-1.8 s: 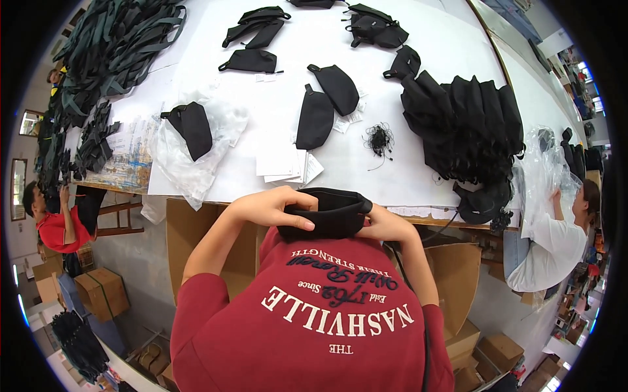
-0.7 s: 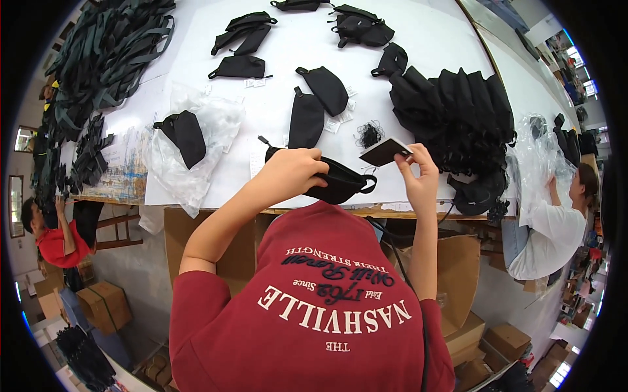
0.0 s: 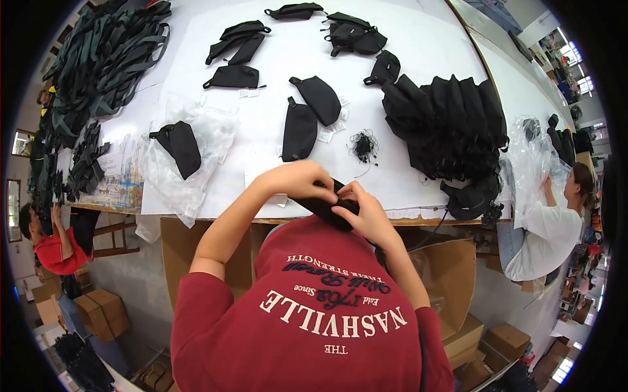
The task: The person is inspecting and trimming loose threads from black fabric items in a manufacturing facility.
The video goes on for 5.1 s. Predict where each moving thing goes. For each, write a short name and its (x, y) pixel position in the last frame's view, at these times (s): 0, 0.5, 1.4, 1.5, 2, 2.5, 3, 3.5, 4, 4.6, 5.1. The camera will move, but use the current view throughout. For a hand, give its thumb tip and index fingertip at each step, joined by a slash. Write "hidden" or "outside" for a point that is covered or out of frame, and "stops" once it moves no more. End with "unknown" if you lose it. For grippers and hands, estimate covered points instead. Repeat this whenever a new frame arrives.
black zippered pouch: (324, 204) (321, 205) (319, 160) (317, 163) (292, 158) (298, 163) (288, 163) (278, 158) (293, 157) (336, 194) (312, 168)
left hand: (332, 192)/(329, 188) (322, 143)/(324, 133) (321, 177)/(325, 163) (323, 177)/(324, 162) (287, 160)/(289, 144) (293, 161)/(301, 154) (275, 157)/(292, 154) (274, 159)/(279, 146) (294, 162)/(295, 147) (340, 189)/(341, 178) (308, 151)/(319, 165)
right hand: (339, 204)/(341, 192) (341, 214)/(337, 206) (344, 184)/(340, 168) (342, 186)/(337, 170) (367, 187)/(361, 182) (342, 226)/(339, 217) (332, 229)/(331, 225) (350, 208)/(345, 210) (368, 190)/(361, 187) (381, 151)/(386, 149) (338, 198)/(340, 193)

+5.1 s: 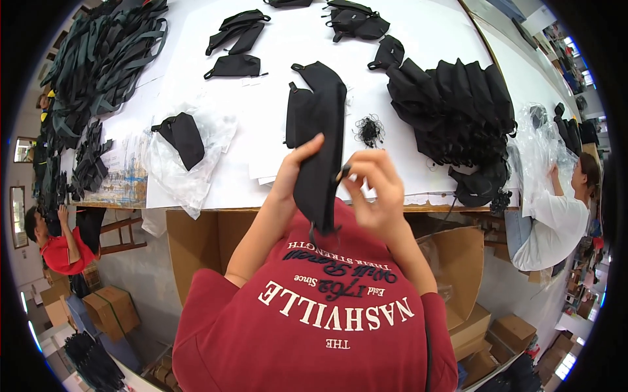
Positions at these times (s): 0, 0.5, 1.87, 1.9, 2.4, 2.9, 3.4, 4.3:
black zippered pouch: (320, 152) (308, 137) (403, 149) stops
black and white hang tag: hidden hidden (268, 163) (270, 162) (310, 166) (315, 161) (328, 170) (326, 202)
thin black tag string: hidden hidden (366, 160) (366, 160) (360, 145) (370, 144) (348, 162) (341, 180)
left hand: (316, 134)/(328, 148) (299, 119)/(315, 128) (264, 167)/(246, 160) (265, 168)/(249, 160) (308, 162)/(304, 148) (327, 163)/(323, 153) (339, 168)/(335, 166) (334, 173)/(338, 179)
right hand: (348, 181)/(350, 174) (340, 183)/(342, 170) (372, 170)/(371, 163) (371, 168)/(371, 164) (362, 152)/(365, 153) (371, 150)/(373, 149) (348, 167)/(353, 165) (345, 185)/(351, 182)

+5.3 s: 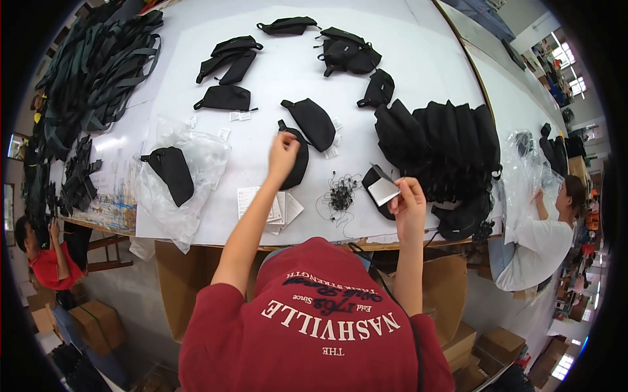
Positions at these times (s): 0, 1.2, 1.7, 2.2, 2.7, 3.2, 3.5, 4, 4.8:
black zippered pouch: (295, 160) (335, 202) (329, 211) (333, 217) (324, 219) (324, 226) (322, 234) (320, 235) hidden
black and white hang tag: (383, 190) hidden hidden hidden (334, 233) (342, 235) (333, 237) (332, 239) (345, 240)
left hand: (298, 144)/(293, 141) (318, 219)/(319, 213) (324, 230)/(324, 225) (327, 232)/(331, 227) (312, 217)/(314, 213) (328, 239)/(328, 211) (330, 244)/(335, 219) (329, 245)/(334, 226) (336, 241)/(342, 232)
right hand: (402, 183)/(397, 185) (330, 221)/(330, 215) (333, 236)/(334, 230) (337, 237)/(336, 235) (344, 230)/(346, 226) (352, 239)/(354, 230) (340, 247)/(344, 234) (339, 248)/(342, 236) (350, 252)/(351, 240)

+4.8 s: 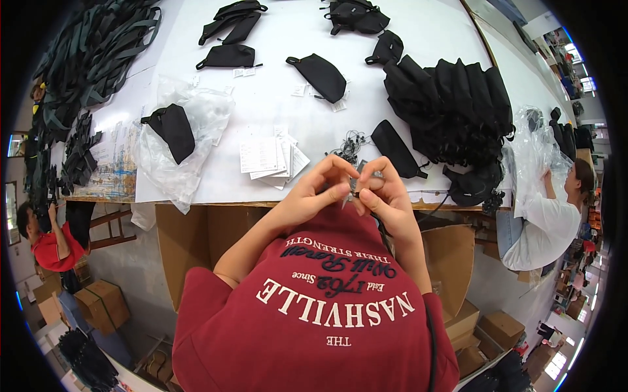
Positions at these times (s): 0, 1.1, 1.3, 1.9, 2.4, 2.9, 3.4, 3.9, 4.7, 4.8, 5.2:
black zippered pouch: hidden (309, 186) (316, 181) (304, 187) (292, 175) (333, 195) (338, 191) (338, 193) (342, 182) (338, 184) (332, 173)
black and white hang tag: (357, 181) (383, 162) (379, 162) (383, 173) (385, 179) (406, 139) (398, 137) (373, 140) hidden hidden hidden
thin black tag string: hidden (378, 184) (395, 174) hidden hidden hidden hidden hidden hidden hidden hidden
left hand: (347, 184)/(354, 175) (295, 187)/(293, 175) (299, 185)/(293, 176) (287, 193)/(295, 177) (281, 171)/(274, 171) (322, 195)/(316, 184) (324, 198)/(317, 189) (325, 202)/(320, 191) (333, 187)/(332, 177) (334, 175)/(333, 172) (299, 103)/(301, 95)
right hand: (362, 193)/(364, 180) (406, 184)/(406, 170) (404, 182)/(405, 167) (324, 200)/(320, 189) (375, 187)/(380, 171) (409, 140)/(395, 142) (404, 134)/(394, 143) (383, 136)/(372, 155) (348, 182)/(357, 184) (348, 189)/(354, 185) (350, 188)/(358, 182)

